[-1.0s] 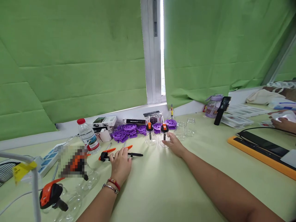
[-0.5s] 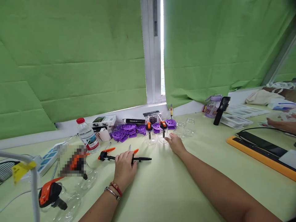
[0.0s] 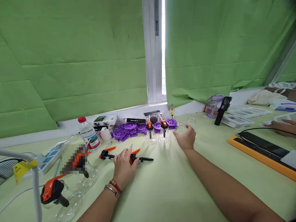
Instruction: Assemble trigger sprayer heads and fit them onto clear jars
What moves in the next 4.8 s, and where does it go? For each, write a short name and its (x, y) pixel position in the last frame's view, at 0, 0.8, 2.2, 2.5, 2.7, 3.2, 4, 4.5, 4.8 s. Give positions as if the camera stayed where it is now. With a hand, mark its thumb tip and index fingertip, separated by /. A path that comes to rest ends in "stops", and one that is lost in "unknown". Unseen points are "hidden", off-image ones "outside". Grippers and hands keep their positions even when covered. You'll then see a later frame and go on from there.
orange and black trigger sprayer head: (136, 158) (137, 158) (133, 152) (135, 154) (135, 154) (134, 154) (137, 157) stops
clear jar: (181, 128) (180, 130) (153, 149) (150, 152) (150, 151) (150, 154) (154, 158) stops
left hand: (136, 158)/(133, 150) (137, 164)/(138, 153) (135, 157)/(133, 147) (138, 159)/(135, 148) (138, 159)/(136, 148) (137, 159)/(136, 149) (141, 163)/(140, 151) stops
right hand: (175, 131)/(185, 125) (175, 136)/(183, 131) (164, 151)/(154, 142) (160, 155)/(152, 145) (160, 156)/(151, 146) (158, 164)/(154, 145) (161, 141)/(156, 147) (158, 146)/(154, 147) (161, 142)/(157, 156)

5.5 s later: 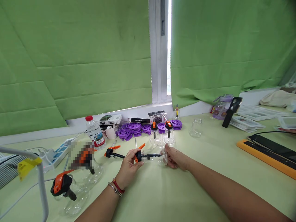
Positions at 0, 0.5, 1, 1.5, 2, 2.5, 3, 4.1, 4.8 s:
right hand: (165, 143)/(160, 156) (163, 156)/(158, 140) (165, 143)/(161, 157) (162, 152)/(157, 144) (163, 147)/(157, 146) (162, 153)/(157, 143) (164, 145)/(158, 150) (162, 149)/(157, 146) (162, 149)/(157, 148)

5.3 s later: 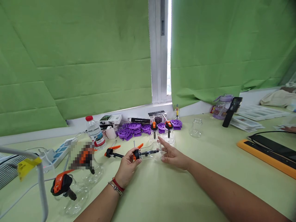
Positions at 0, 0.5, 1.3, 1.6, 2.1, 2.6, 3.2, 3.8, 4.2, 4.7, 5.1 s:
orange and black trigger sprayer head: (138, 154) (138, 154) (139, 154) (141, 153) (145, 144) (147, 139) (141, 134) (141, 129) stops
orange and black trigger sprayer head: (111, 152) (111, 152) (111, 152) (111, 152) (110, 153) (124, 154) (125, 156) (125, 155) (130, 154) (129, 152) (128, 152)
clear jar: (153, 152) (153, 153) (154, 154) (157, 158) (157, 155) (155, 154) (145, 148) (142, 140) stops
clear jar: (196, 128) (196, 128) (196, 128) (196, 128) (196, 128) (196, 128) (196, 128) (196, 128) (198, 126) (198, 126) (183, 120)
left hand: (143, 158)/(139, 149) (143, 159)/(140, 149) (142, 158)/(140, 147) (142, 159)/(135, 144) (129, 157)/(127, 153) (128, 153)/(128, 148) (125, 154)/(121, 151) (126, 151)/(125, 149) (133, 149)/(129, 150) (130, 147)/(130, 150) (127, 149)/(128, 150)
right hand: (161, 157)/(158, 139) (161, 155)/(157, 140) (162, 155)/(157, 143) (161, 169)/(157, 148) (159, 164)/(156, 146) (158, 162)/(156, 144) (147, 153)/(148, 140) (148, 145)/(147, 135) (188, 125)/(202, 117) (192, 132)/(203, 128) (178, 129)/(187, 116)

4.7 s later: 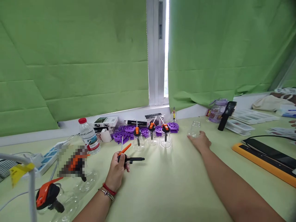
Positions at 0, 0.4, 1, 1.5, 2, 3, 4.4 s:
orange and black trigger sprayer head: (125, 158) (123, 158) (125, 158) (132, 163) (137, 169) (136, 171) (134, 166)
clear jar: (195, 129) (181, 125) (159, 155) (156, 163) (155, 167) (155, 170) (150, 164)
left hand: (125, 152)/(126, 155) (123, 154)/(123, 155) (124, 153)/(125, 155) (133, 157)/(132, 158) (138, 159)/(138, 165) (139, 160)/(137, 166) (129, 155)/(135, 160)
right hand: (189, 135)/(200, 131) (175, 133)/(185, 120) (165, 167)/(161, 149) (162, 177)/(157, 156) (162, 179)/(156, 159) (160, 153)/(155, 154) (160, 160)/(154, 158)

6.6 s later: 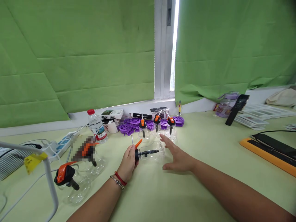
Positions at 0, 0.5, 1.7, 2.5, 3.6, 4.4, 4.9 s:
orange and black trigger sprayer head: hidden (138, 154) (150, 148) hidden (184, 124) stops
clear jar: hidden (154, 155) (161, 154) hidden (183, 135) stops
clear jar with orange and black sprayer: (73, 183) (73, 183) (73, 183) hidden (123, 145) (136, 174) (128, 163)
clear jar with orange and black sprayer: (93, 160) (93, 160) (93, 160) (93, 160) (124, 130) (124, 133) (124, 133)
right hand: (162, 162)/(158, 139) (162, 165)/(157, 146) (160, 162)/(158, 144) unknown

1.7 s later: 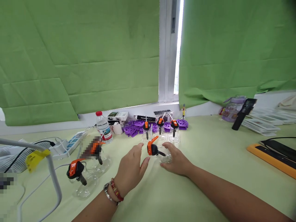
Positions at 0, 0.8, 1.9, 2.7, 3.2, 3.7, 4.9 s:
orange and black trigger sprayer head: (153, 149) hidden (188, 127) stops
clear jar: (163, 155) hidden (186, 138) stops
clear jar with orange and black sprayer: (81, 178) hidden (127, 145) (140, 173) (132, 162) (132, 162) (124, 155)
clear jar with orange and black sprayer: (100, 158) (100, 158) (128, 130) (128, 133) stops

